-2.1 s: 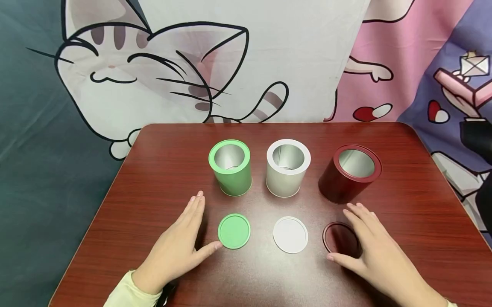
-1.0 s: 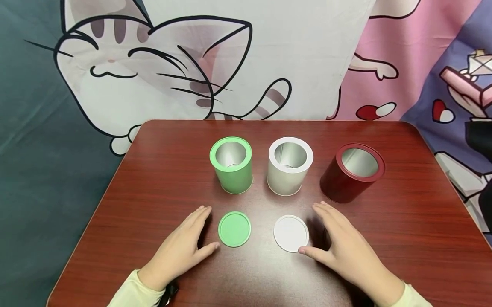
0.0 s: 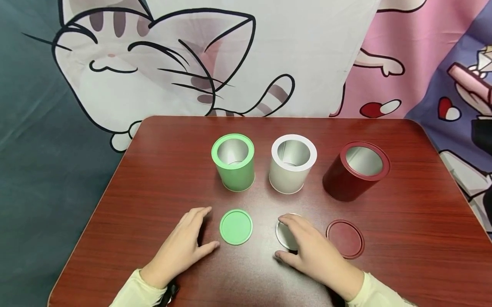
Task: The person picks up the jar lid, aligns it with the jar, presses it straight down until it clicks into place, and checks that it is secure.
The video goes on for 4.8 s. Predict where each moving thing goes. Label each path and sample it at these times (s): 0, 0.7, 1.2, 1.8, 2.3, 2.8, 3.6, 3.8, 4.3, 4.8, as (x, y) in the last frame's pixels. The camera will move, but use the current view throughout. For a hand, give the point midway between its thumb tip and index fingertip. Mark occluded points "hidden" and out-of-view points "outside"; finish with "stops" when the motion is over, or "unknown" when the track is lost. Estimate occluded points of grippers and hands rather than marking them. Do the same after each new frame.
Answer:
left hand: (213, 227) (211, 229) (212, 230) (214, 231) (218, 233) (221, 233) (221, 234) (221, 235) (222, 233) (225, 228)
right hand: (277, 238) (268, 236) (260, 238) (253, 236) (252, 234) (253, 236) (251, 233) (251, 234) (250, 233) (250, 228)

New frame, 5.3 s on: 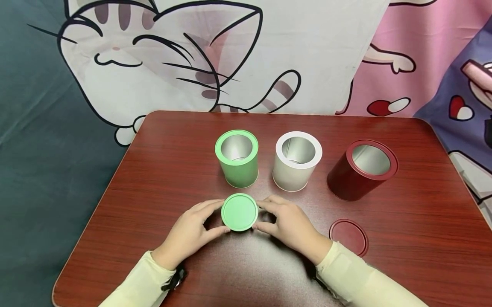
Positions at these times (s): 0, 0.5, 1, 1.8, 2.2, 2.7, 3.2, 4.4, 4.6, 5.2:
green round lid: (239, 212) (237, 206) (235, 198) (233, 186) (233, 178) (233, 172) (231, 166) (232, 158) (232, 155) (235, 150)
left hand: (228, 218) (225, 212) (221, 204) (219, 191) (220, 184) (219, 177) (218, 171) (220, 162) (220, 160) (222, 153)
right hand: (252, 217) (251, 211) (250, 203) (248, 191) (247, 183) (247, 176) (245, 169) (246, 160) (247, 158) (249, 153)

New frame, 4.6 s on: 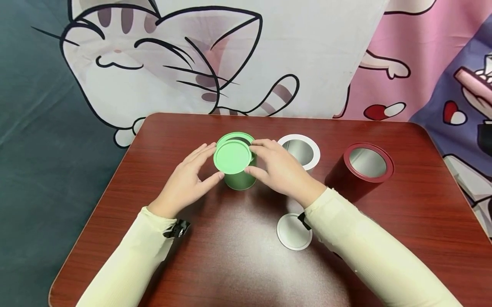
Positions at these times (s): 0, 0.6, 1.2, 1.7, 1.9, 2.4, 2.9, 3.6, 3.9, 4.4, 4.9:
green round lid: (232, 157) (235, 152) (234, 148) stops
left hand: (220, 161) (222, 155) (222, 149) (223, 150) (223, 150) (222, 150) (224, 148) (224, 150) (223, 151) (217, 155) (215, 166)
right hand: (246, 159) (248, 155) (247, 151) (248, 149) (247, 150) (248, 150) (246, 150) (243, 153) (243, 154) (246, 162) (253, 177)

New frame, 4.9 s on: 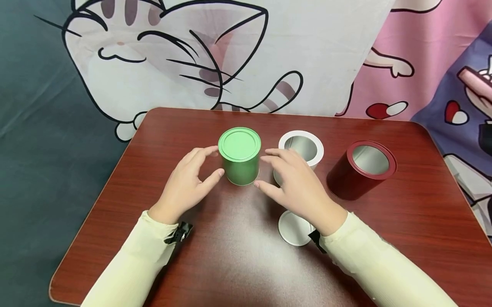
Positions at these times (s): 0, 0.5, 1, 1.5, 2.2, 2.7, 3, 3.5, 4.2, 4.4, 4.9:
left hand: (219, 161) (232, 173) (250, 191) (263, 202) (275, 212) (283, 219) (284, 220) (286, 223) stops
right hand: (258, 172) (267, 188) (274, 203) (281, 213) (289, 218) (294, 221) (297, 222) (302, 225) (309, 229) stops

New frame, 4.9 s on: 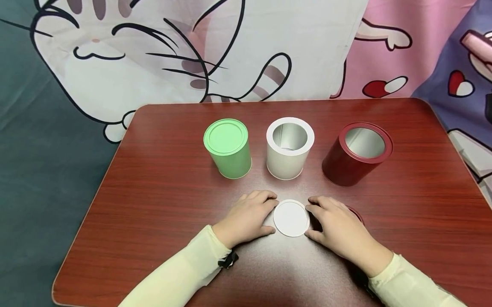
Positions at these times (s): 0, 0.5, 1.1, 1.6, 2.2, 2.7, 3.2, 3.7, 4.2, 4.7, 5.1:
white round lid: (291, 217) (291, 218) (291, 217) (290, 216) (289, 210) (288, 206) (289, 202) (289, 193) (289, 184) (290, 175) (291, 169)
left hand: (277, 218) (278, 217) (279, 217) (277, 216) (276, 212) (274, 208) (273, 204) (273, 194) (271, 186) (272, 176) (273, 170)
right hand: (306, 220) (306, 221) (306, 219) (303, 219) (303, 215) (303, 213) (303, 208) (304, 199) (305, 190) (306, 183) (306, 176)

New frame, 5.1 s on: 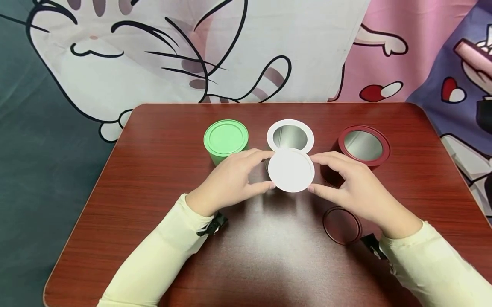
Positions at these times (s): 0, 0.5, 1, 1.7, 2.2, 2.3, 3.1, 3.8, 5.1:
white round lid: (291, 170) (291, 165) (291, 160) (291, 155) (291, 154) (290, 153) (290, 153) (289, 149) (291, 140)
left hand: (275, 171) (275, 165) (274, 161) (274, 156) (274, 154) (275, 154) (274, 153) (274, 149) (276, 142)
right hand: (307, 177) (309, 171) (309, 167) (309, 161) (307, 159) (308, 158) (306, 158) (306, 153) (308, 146)

